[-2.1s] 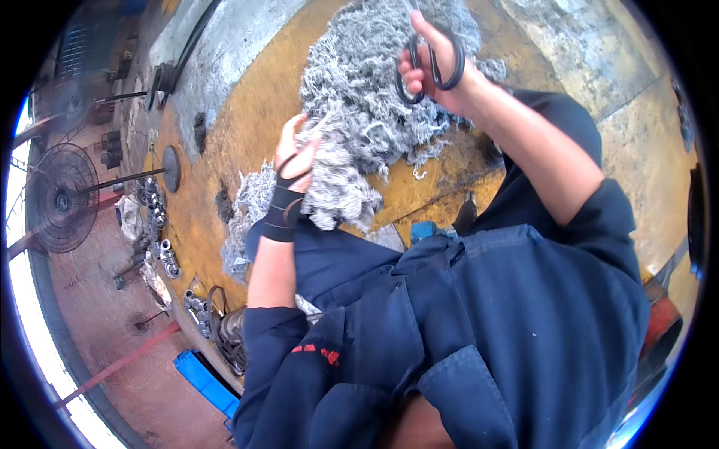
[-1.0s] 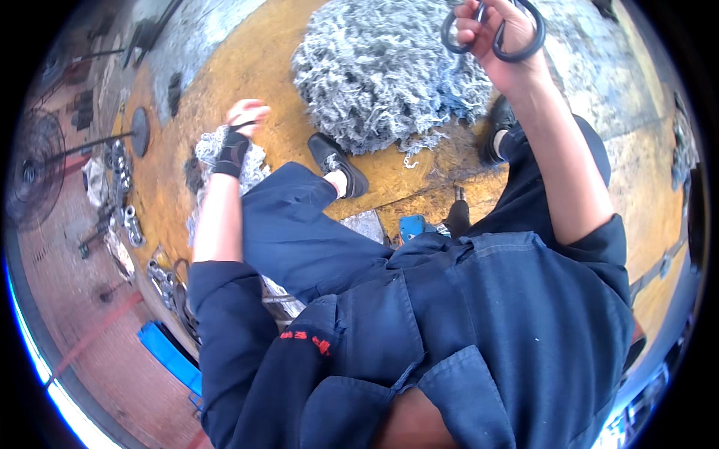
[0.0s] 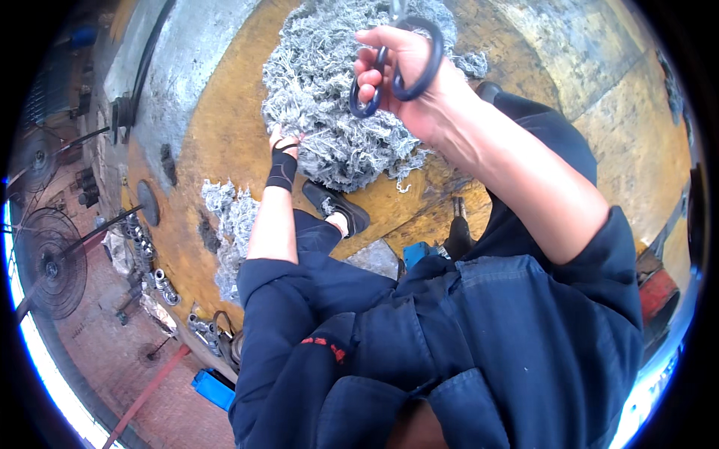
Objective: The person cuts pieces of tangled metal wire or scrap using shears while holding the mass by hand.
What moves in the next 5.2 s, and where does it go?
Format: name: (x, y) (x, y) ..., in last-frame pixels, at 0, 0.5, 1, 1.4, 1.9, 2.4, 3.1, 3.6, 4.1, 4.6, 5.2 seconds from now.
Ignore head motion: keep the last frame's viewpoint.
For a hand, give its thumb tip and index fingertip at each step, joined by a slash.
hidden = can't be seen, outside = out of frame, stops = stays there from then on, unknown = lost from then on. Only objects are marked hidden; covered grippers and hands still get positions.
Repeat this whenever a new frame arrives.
black-handled shears: (395, 54) (348, 33) (342, 33) (305, 105) (293, 175) (333, 278) (327, 279) (369, 157) (383, 206) (384, 211) (371, 220)
large heap of tangled grey strands: (343, 99) (362, 97) (357, 105) stops
clump of tangled grey strands: hidden (183, 109) (140, 138) (178, 164) (306, 210) (344, 228) (347, 241) (342, 250) (363, 259) (370, 260) (372, 260)
left hand: (296, 136)/(288, 118) (156, 120)/(157, 109) (86, 141)/(90, 127) (117, 182)/(121, 163) (259, 209)/(277, 181) (314, 194)/(362, 199) (334, 224)/(346, 205) (328, 219)/(332, 203) (349, 217)/(354, 225) (358, 226)/(366, 229) (359, 223)/(366, 227)
right hand: (359, 34)/(366, 53) (321, 52)/(350, 67) (306, 59)/(343, 73) (266, 108)/(297, 123) (287, 204)/(297, 181) (360, 274)/(348, 260) (339, 289)/(337, 265) (369, 180)/(380, 164) (369, 222)/(407, 217) (372, 225)/(411, 217) (356, 235)/(402, 228)

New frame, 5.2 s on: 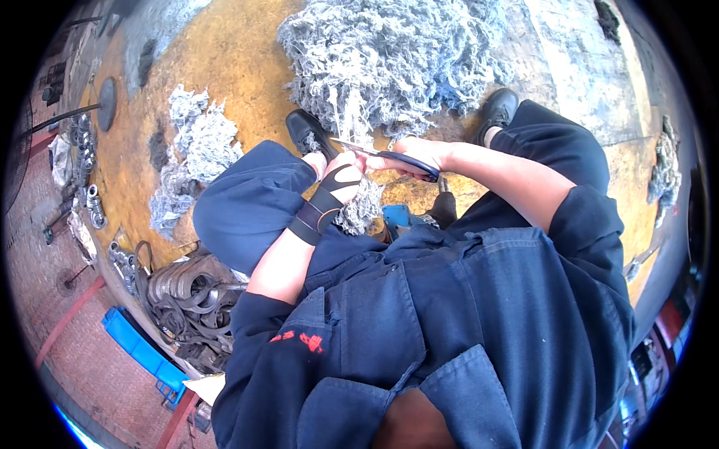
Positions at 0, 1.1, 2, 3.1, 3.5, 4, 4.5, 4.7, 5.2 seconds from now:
black-handled shears: (388, 156) (389, 153) (363, 106) (392, 168) (382, 165) (399, 135) (414, 112) (429, 89) (579, 23)
clump of tangled grey strands: (361, 204) (350, 204) (359, 222) (335, 208) (347, 211) (325, 184) (132, 149) (163, 146) hidden
left hand: (361, 159)/(365, 168) (350, 158)/(354, 171) (374, 184)/(379, 198) (335, 180)/(345, 176) (343, 176)/(353, 179) (326, 172)/(326, 160) (108, 147)/(112, 143) (118, 172)/(111, 175) (279, 70)/(268, 65)
right hand: (369, 164)/(413, 176) (365, 151)/(402, 176) (337, 118)/(353, 131) (376, 171)/(410, 189) (359, 163)/(380, 190) (379, 141)/(418, 157) (399, 108)/(432, 134) (407, 79)/(433, 114) outside

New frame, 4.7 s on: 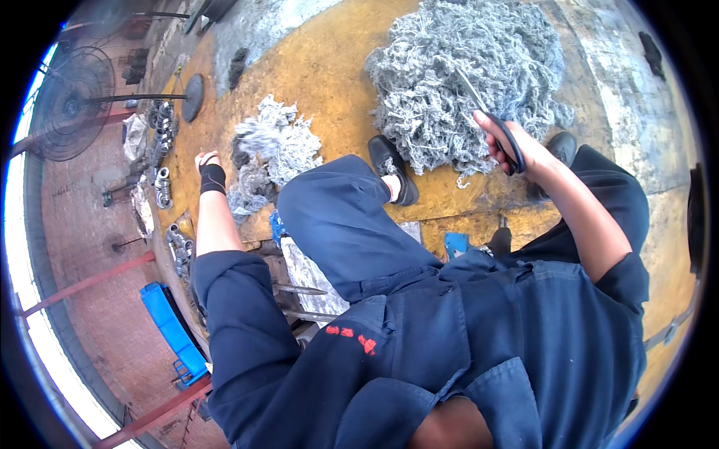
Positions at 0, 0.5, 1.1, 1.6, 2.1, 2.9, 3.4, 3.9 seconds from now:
black-handled shears: (492, 121) (600, 53) outside hidden hidden (512, 38) (494, 114) (505, 105)
large heap of tangled grey strands: (466, 83) (466, 83) (466, 83) (466, 83) (466, 83) (473, 81) (478, 75) (481, 75)
left hand: (212, 150)/(205, 150) (373, 95)/(364, 88) (503, 108)/(499, 99) (512, 98)/(510, 90) (504, 82)/(504, 73) (383, 32)/(391, 28) (417, 42)/(416, 35) (401, 53)/(395, 40)
right hand: (474, 111)/(496, 143) outside/(574, 19) outside/(474, 9) outside/(472, 12) outside/(449, 5) (483, 42)/(500, 56) (472, 110)/(488, 122) (494, 111)/(510, 109)

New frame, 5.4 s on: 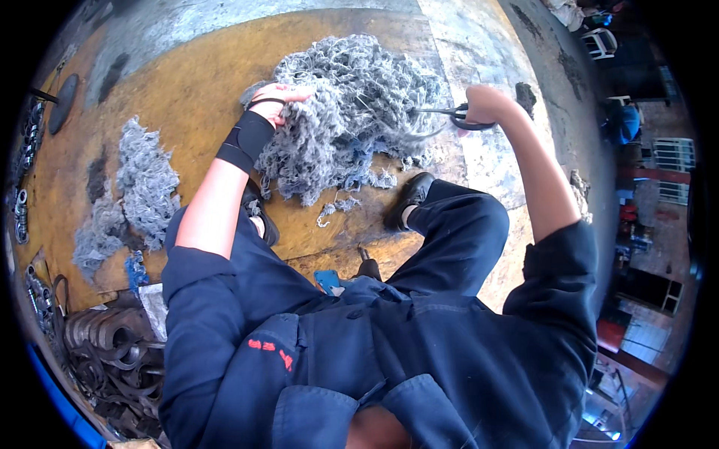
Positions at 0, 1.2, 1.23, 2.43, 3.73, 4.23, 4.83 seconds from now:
black-handled shears: (458, 116) (411, 100) (407, 100) (345, 71) (317, 178) (357, 178) (341, 167)
clump of tangled grey strands: hidden (363, 103) (361, 104) (317, 90) (314, 178) (284, 194) (289, 196)
left hand: (311, 94)/(302, 90) (335, 129)/(327, 97) (339, 131)/(333, 91) (300, 82)/(321, 51) (308, 174)/(315, 168) (309, 152)/(293, 167) (310, 165)/(299, 168)
right hand: (463, 124)/(473, 117) (397, 112)/(397, 110) (393, 113)/(391, 110) (343, 90)/(354, 79) (319, 196)/(333, 180) (342, 170)/(359, 200) (329, 153)/(342, 185)

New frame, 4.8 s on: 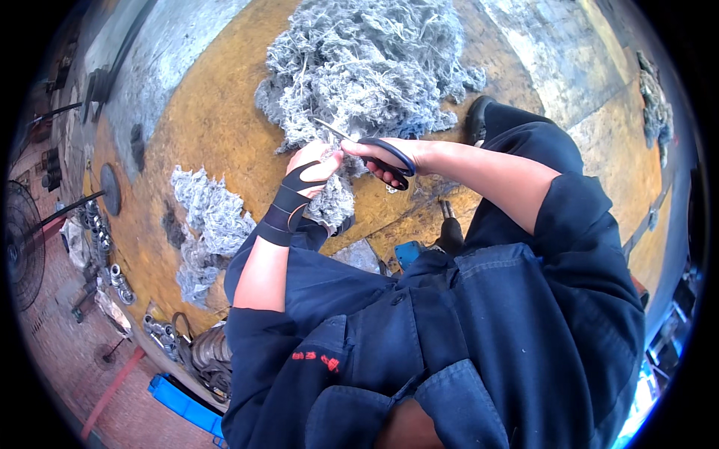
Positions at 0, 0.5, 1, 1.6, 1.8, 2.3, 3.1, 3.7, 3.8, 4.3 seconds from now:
black-handled shears: (366, 150) (361, 147) (384, 135) (356, 147) (355, 149) (374, 151) (373, 157) (356, 108) (361, 112) (319, 129)
left hand: (337, 157)/(329, 162) (329, 156)/(325, 150) (313, 160)/(323, 146) (318, 163)/(325, 149) (312, 171)/(319, 155) (305, 161)/(309, 149) (310, 155)/(311, 146) (326, 164)/(328, 149) (315, 159)/(312, 143) (314, 170)/(306, 142)
right hand: (345, 143)/(378, 168) (339, 149)/(378, 168) (358, 135)/(395, 160) (333, 148)/(373, 171) (332, 148)/(377, 168) (349, 153)/(388, 177) (349, 154)/(387, 184) (332, 100)/(362, 135) (335, 114)/(370, 141) (313, 148)/(330, 148)

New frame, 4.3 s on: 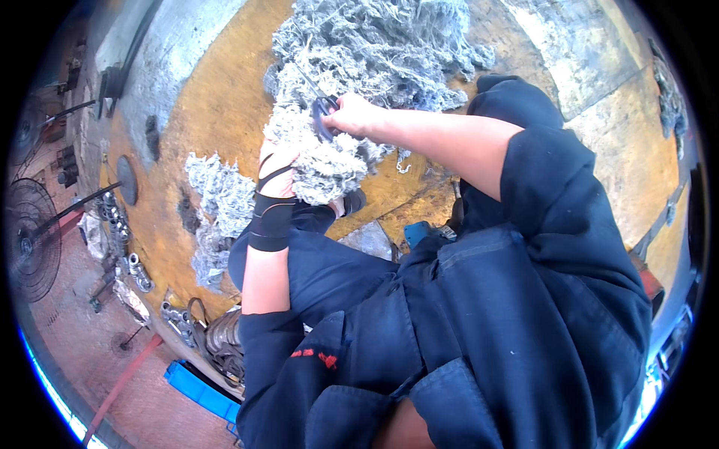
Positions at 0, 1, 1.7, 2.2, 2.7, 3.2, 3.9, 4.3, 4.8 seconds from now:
black-handled shears: (321, 106) (424, 130) (380, 147) (369, 151) (369, 152) (362, 146) (410, 128) (397, 147) (362, 147)
clump of tangled grey strands: (326, 168) (346, 196) (361, 196) (353, 197) (348, 199) (350, 195) (368, 202) (368, 199) (358, 187)
left hand: (313, 143)/(307, 117) (336, 170)/(339, 150) (347, 162)/(349, 154) (343, 176)/(339, 171) (339, 167)/(334, 172) (346, 173)/(343, 169) (342, 170)/(348, 158) (346, 169)/(352, 156) (342, 179)/(340, 165)
right hand: (315, 124)/(334, 124) (405, 142)/(438, 141) (363, 157)/(407, 157) (355, 170)/(399, 156) (353, 170)/(402, 157) (342, 157)/(383, 156) (394, 140)/(440, 147) (377, 154)/(421, 162) (342, 156)/(389, 163)

